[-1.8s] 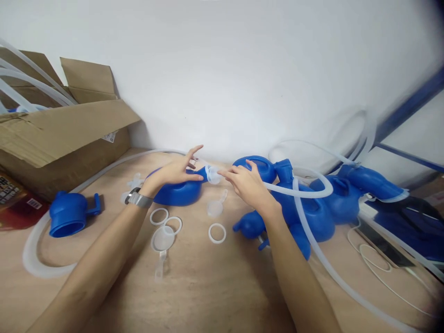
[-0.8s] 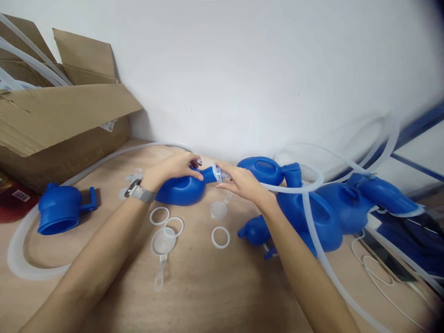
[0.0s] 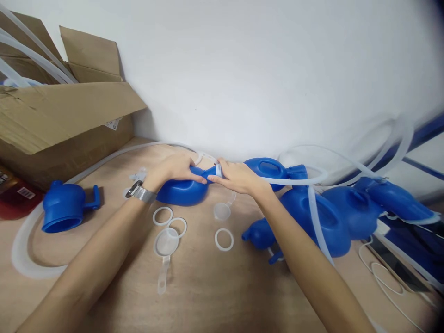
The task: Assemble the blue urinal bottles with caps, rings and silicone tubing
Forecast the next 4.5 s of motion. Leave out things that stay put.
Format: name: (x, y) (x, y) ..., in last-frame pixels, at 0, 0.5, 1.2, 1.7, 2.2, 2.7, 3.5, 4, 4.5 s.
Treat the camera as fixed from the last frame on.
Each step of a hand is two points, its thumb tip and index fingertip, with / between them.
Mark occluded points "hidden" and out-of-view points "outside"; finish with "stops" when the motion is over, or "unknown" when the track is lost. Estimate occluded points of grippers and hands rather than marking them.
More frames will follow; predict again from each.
long translucent silicone tube with connector cap: (309, 181) (305, 176) (302, 186) (299, 194) (298, 194) (302, 192) (307, 180) (304, 191) (304, 193)
left hand: (207, 182)/(189, 176) (207, 181)/(189, 176) (208, 181)/(188, 177) (209, 179)/(188, 176) (208, 178)/(186, 176) (209, 176)/(188, 175) (204, 173)/(205, 158) (205, 173)/(200, 169) (204, 167)/(200, 169)
right hand: (208, 178)/(216, 165) (200, 180)/(216, 167) (205, 186)/(214, 167) (204, 182)/(213, 165) (205, 182)/(214, 164) (215, 167)/(214, 166) (210, 171)/(203, 169) stops

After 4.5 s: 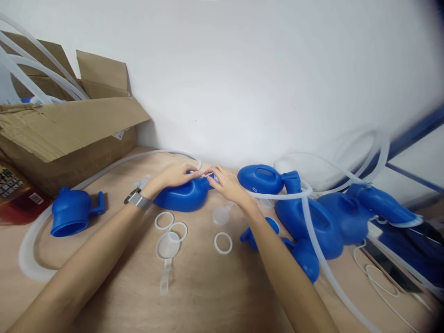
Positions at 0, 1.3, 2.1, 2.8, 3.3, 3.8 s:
long translucent silicone tube with connector cap: (296, 196) (296, 188) (297, 186) (294, 186) (296, 191) (289, 184)
right hand: (208, 177)/(203, 173) (208, 180)/(207, 184) (208, 180)/(205, 181) (207, 182)/(203, 183) (206, 183)/(203, 172) (286, 191)/(284, 192)

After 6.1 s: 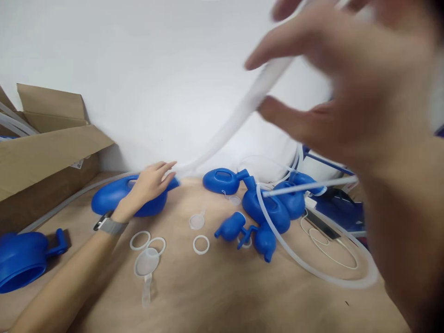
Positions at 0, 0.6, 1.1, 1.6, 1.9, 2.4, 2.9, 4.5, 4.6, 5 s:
long translucent silicone tube with connector cap: hidden (261, 118) (300, 145) (337, 136) (365, 128) (319, 193) (303, 185) (302, 191) (302, 191) (301, 187)
blue urinal receiver with hook handle: (231, 228) (231, 228) (231, 228) (231, 228) (233, 226) (202, 179) (184, 168) hidden (216, 200) (206, 193)
left hand: (172, 173)/(174, 168) (167, 151)/(164, 161) (174, 158)/(174, 156) (210, 189)/(206, 174) (246, 229)/(246, 214) (210, 181)/(199, 176) (184, 162)/(165, 154) unknown

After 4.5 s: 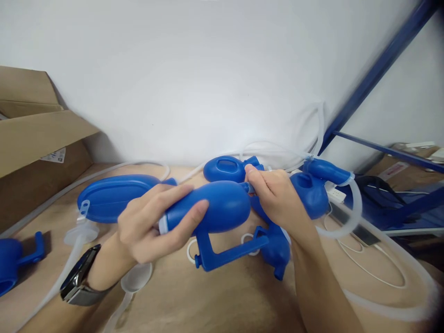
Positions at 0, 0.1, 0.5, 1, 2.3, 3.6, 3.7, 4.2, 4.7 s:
long translucent silicone tube with connector cap: (357, 203) (356, 203) (357, 197) (335, 199) (352, 180) (316, 168) (325, 171) (336, 159) (339, 165)
blue urinal receiver with hook handle: hidden (208, 205) (195, 195) (201, 198) (196, 193) (204, 197) (191, 187) (165, 174) (169, 179)
right hand: (247, 165)/(259, 195) (247, 166)/(258, 196) (234, 182)/(242, 204) (244, 173)/(245, 200) (226, 180)/(236, 195) (228, 188)/(227, 190) (219, 191)/(217, 172) (217, 178)/(201, 183) (227, 185)/(215, 195)

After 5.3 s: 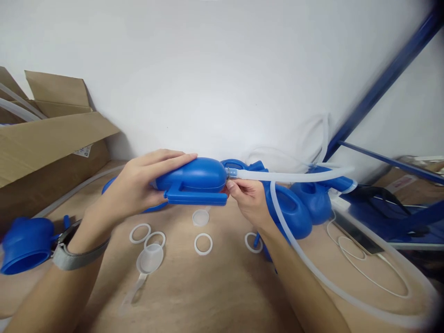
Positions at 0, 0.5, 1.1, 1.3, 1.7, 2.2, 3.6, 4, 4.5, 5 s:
long translucent silicone tube with connector cap: (332, 174) (333, 166) (331, 168) (331, 168) (330, 168) (329, 170) (351, 204) (336, 192) (323, 167) (314, 168)
blue urinal receiver with hook handle: (193, 177) (195, 174) (193, 175) (193, 175) (193, 175) (190, 176) (226, 227) (223, 246) (237, 244) (238, 260)
translucent cap with strap: (150, 259) (150, 259) (150, 259) (150, 259) (150, 259) (150, 259) (152, 260) (175, 210) (220, 230) (218, 264)
left hand: (176, 183)/(198, 158) (177, 183)/(198, 156) (184, 183)/(198, 158) (184, 183)/(196, 157) (189, 190)/(199, 157) (178, 180)/(192, 157) (159, 263)/(171, 244) (181, 210)/(166, 215) (221, 242)/(228, 212) (217, 285)/(237, 238)
right hand: (224, 179)/(220, 195) (228, 176)/(222, 191) (226, 178)/(223, 195) (226, 178)/(223, 194) (227, 180)/(221, 194) (225, 180)/(219, 192) (223, 240)/(231, 213) (222, 264)/(226, 226) (238, 246)/(229, 228) (244, 253)/(233, 269)

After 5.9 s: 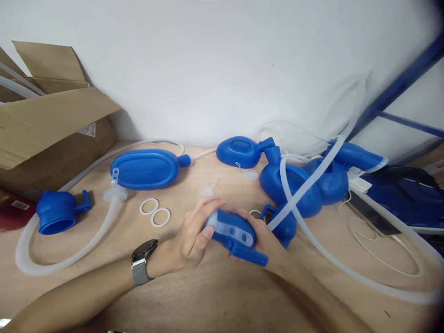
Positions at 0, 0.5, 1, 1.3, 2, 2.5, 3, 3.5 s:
long translucent silicone tube with connector cap: (340, 143) (344, 144) (350, 136) (331, 135) (297, 128) (295, 130) (291, 132) (285, 137)
blue urinal receiver with hook handle: (234, 232) (236, 236) (245, 237) (220, 202) (207, 198) (206, 196) (206, 194) (206, 190)
translucent cap with strap: (213, 223) (212, 218) (222, 226) (218, 220) (208, 205) (200, 194) hidden hidden
left hand: (208, 232)/(223, 204) (211, 220)/(226, 214) (233, 230)/(239, 222) (214, 189)/(215, 200) (200, 183)/(192, 201) (198, 188)/(189, 207) (198, 191)/(190, 210) (201, 191)/(196, 204)
right hand: (224, 251)/(221, 210) (225, 249)/(225, 215) (239, 230)/(234, 241) (232, 213)/(236, 175) (207, 189)/(202, 184) (209, 191)/(205, 192) (208, 194)/(204, 194) (210, 195)/(207, 196)

